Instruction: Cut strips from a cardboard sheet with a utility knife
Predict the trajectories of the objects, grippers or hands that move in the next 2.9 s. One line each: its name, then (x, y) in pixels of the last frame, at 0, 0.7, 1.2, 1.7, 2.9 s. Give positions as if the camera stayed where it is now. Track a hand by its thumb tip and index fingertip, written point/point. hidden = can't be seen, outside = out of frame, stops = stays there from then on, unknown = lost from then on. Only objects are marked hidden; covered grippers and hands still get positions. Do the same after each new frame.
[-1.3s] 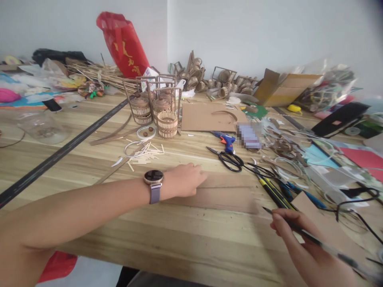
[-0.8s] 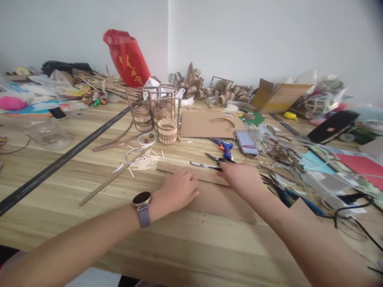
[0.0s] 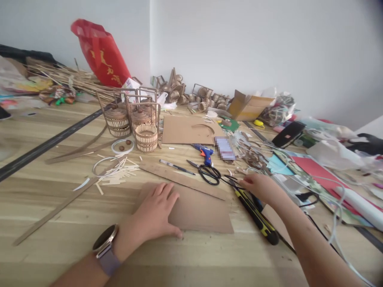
yellow and black utility knife: (256, 214) (266, 246) (249, 259) (234, 268) (177, 227)
brown cardboard sheet: (187, 209) (187, 209) (187, 209) (187, 209) (179, 204)
left hand: (180, 239)/(177, 201) (177, 238)/(175, 201) (176, 237)/(174, 201) (176, 238)/(175, 200) (179, 198)/(177, 177)
right hand: (238, 180)/(244, 189) (243, 224)/(248, 228) (234, 228)/(230, 229) (230, 257)/(216, 228) (194, 226)/(196, 230)

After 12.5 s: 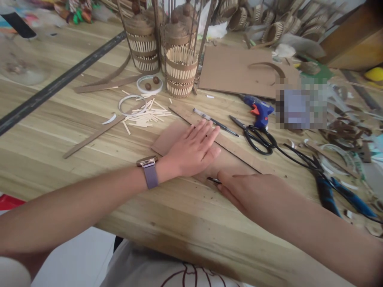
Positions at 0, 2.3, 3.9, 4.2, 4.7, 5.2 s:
yellow and black utility knife: (215, 182) hidden hidden (252, 195) (246, 194) (209, 187)
brown cardboard sheet: (206, 159) (206, 159) (211, 168) (213, 169) (214, 173) (214, 169)
left hand: (218, 149)/(218, 129) (216, 157)/(218, 135) (215, 160)/(216, 136) (203, 161)/(202, 137) (203, 169)/(204, 147) (204, 165)/(204, 147)

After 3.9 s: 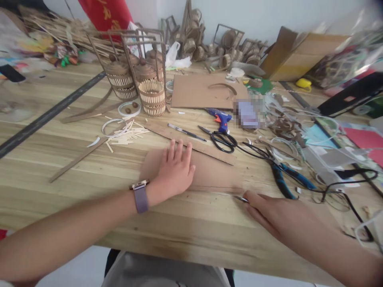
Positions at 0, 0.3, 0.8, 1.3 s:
yellow and black utility knife: hidden (223, 188) (217, 188) (187, 188)
left hand: (190, 164)/(188, 144) (179, 166)/(176, 146) (179, 173)/(180, 154) (180, 169)/(180, 154)

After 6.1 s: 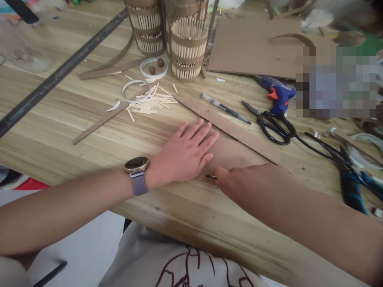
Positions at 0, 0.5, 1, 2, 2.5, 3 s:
yellow and black utility knife: hidden hidden (257, 189) (222, 180) (206, 176) hidden

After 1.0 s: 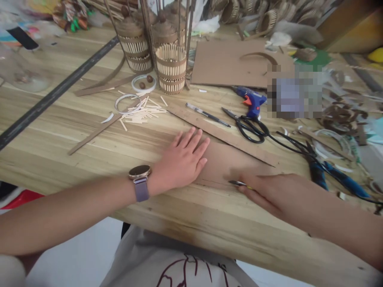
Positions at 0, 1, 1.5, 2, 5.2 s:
yellow and black utility knife: (241, 184) (210, 179) (196, 176) hidden (198, 179)
left hand: (204, 158)/(206, 139) (204, 150)/(204, 135) stops

